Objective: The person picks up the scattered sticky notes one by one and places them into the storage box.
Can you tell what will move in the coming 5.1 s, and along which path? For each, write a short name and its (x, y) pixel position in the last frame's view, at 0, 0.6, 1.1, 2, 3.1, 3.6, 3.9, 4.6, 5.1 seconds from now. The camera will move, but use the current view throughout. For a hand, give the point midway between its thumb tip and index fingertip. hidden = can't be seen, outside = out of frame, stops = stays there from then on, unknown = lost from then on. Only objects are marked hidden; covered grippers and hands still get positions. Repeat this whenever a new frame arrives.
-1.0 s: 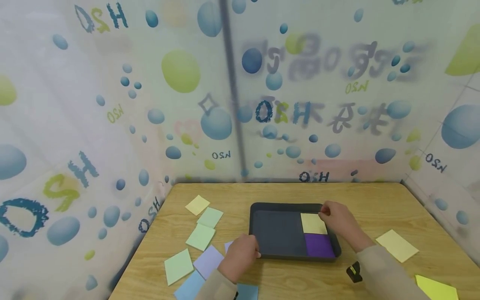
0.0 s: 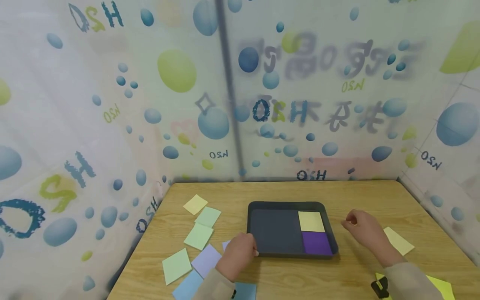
pale yellow sticky note: (400, 242) (393, 242) (389, 242) (388, 241) (371, 228) (353, 220) (337, 216) (320, 215) (312, 217)
right hand: (342, 223) (371, 232) (386, 236) (383, 237) (372, 219) (352, 212) (340, 209) (318, 208) (309, 210)

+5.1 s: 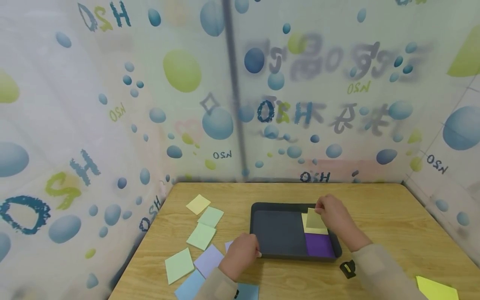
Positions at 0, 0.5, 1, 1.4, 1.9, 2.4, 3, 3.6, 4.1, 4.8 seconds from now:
right hand: (313, 212) (311, 214) (309, 213) (308, 211) (309, 212) (309, 212) (307, 210) (307, 210) (308, 214) (313, 228)

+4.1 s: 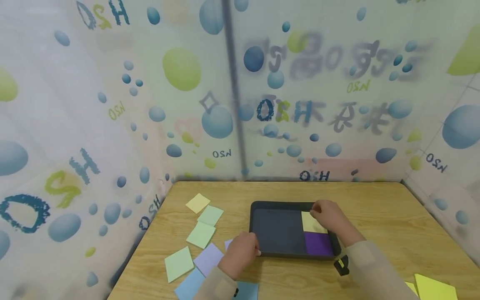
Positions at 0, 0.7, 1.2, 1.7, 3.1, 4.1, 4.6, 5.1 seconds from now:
bright yellow sticky note: (411, 288) (411, 288) (411, 288) (411, 288) (411, 288) (399, 296) (397, 295) (400, 293)
right hand: (308, 213) (313, 226) (321, 240) (335, 249) (377, 279) (381, 281) (382, 283) (385, 274)

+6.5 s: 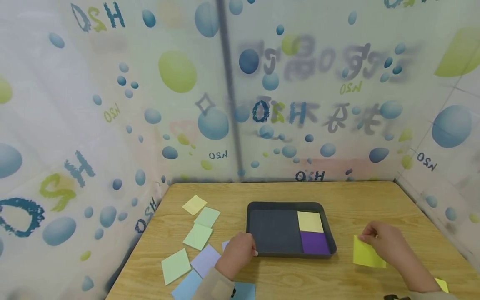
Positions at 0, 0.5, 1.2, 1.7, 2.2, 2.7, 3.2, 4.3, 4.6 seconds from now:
bright yellow sticky note: (367, 253) (356, 248) (338, 236) (323, 231) (310, 233) (301, 234) (295, 237) (289, 242) (289, 242)
right hand: (358, 236) (346, 233) (328, 223) (313, 218) (299, 221) (291, 222) (284, 226) (278, 232) (278, 233)

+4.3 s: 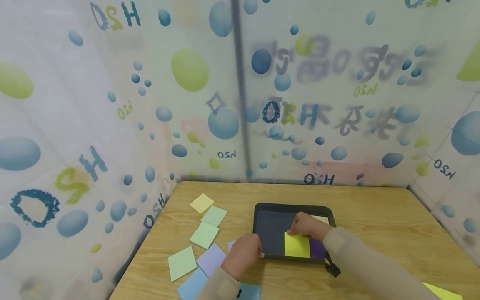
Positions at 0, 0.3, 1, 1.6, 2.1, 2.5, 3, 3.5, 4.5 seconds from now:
right hand: (286, 235) (285, 236) (286, 238) (287, 236) (291, 232) (298, 235) (312, 240) (319, 247) (347, 262)

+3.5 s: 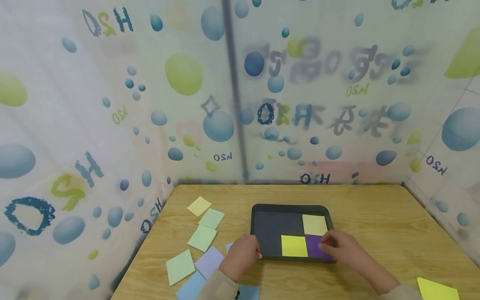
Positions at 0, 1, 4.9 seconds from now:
right hand: (316, 245) (344, 259) unknown

